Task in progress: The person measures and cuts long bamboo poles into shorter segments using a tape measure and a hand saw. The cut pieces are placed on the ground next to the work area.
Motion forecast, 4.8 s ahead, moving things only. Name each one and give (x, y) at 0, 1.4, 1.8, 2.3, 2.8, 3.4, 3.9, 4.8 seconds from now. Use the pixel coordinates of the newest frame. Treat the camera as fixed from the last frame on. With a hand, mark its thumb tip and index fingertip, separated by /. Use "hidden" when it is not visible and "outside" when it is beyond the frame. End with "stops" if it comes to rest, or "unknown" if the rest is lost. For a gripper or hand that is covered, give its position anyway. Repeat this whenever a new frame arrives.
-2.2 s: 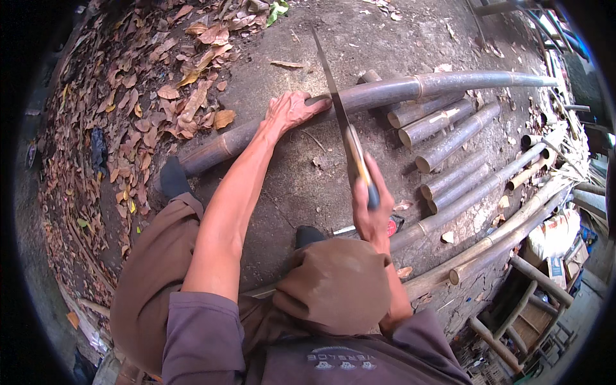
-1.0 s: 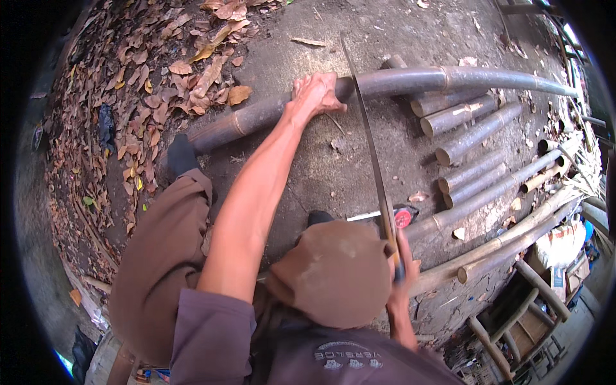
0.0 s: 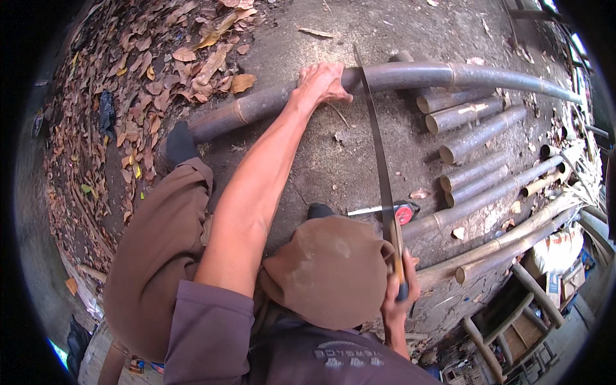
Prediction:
hand saw: (384, 183) (383, 176) (382, 157) (379, 167) (379, 172) (377, 164) (380, 147) (385, 165)
long dark bamboo pole: (428, 75) (433, 78) (438, 78) (434, 80) (437, 87) (435, 81) (439, 83) (437, 74)
left hand: (347, 102)/(333, 82) (345, 102)/(339, 81) (354, 97)/(348, 78) (348, 102)/(347, 79) (354, 106)/(350, 82) (351, 102)/(346, 79) (357, 101)/(353, 76) (354, 91)/(350, 68)
right hand: (393, 256)/(404, 229) (388, 245)/(396, 222) (389, 215)/(401, 193) (383, 237)/(394, 217) (383, 235)/(392, 213) (383, 236)/(391, 217) (385, 209)/(396, 188) (393, 239)/(389, 224)

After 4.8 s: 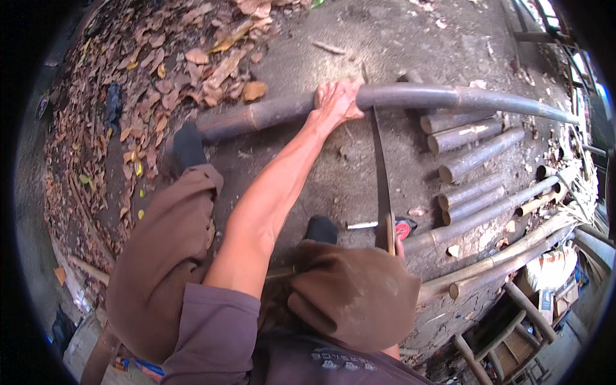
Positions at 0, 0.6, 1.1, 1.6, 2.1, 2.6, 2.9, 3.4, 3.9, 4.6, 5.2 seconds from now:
hand saw: (383, 183) (385, 129) (384, 137) (385, 123) (381, 123) (345, 136) stops
long dark bamboo pole: (438, 96) (447, 101) (442, 98) (449, 102) (465, 102) stops
short dark bamboo segment: hidden hidden hidden hidden (283, 111) (282, 42) (419, 128) (489, 184) (489, 172) hidden hidden
left hand: (358, 109)/(357, 86) (365, 110)/(365, 86) (361, 106)/(359, 83) (363, 110)/(366, 85) (362, 128)/(372, 95) outside (566, 139)/(558, 69) (351, 75)/(359, 45) (191, 103)/(190, 76) (240, 280)/(236, 284) (217, 270)/(223, 284)
right hand: (389, 255)/(385, 240) (391, 184)/(404, 164) (390, 195)/(398, 177) (388, 180)/(400, 161) (383, 181)/(396, 165) (325, 210)/(356, 172) (323, 208)/(377, 178) (458, 197)/(477, 207) (423, 243)/(440, 245) (210, 240)/(210, 216) (247, 281)/(249, 258)

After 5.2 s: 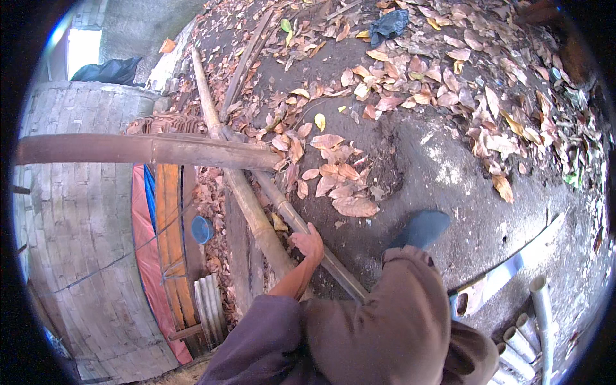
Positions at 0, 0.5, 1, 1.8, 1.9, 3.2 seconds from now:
slender brown bamboo pole: (296, 223) (295, 226) (287, 229) (277, 231) stops
left hand: (311, 223)/(298, 234) (313, 230)/(297, 239) (308, 237)/(298, 240) (301, 246)/(295, 246) (302, 245)/(296, 245) (266, 202)/(267, 204)
right hand: (339, 271)/(358, 258) (349, 304)/(367, 293) (354, 312)/(372, 302) (355, 306)/(372, 297) (355, 307)/(373, 298) (351, 308)/(368, 302)

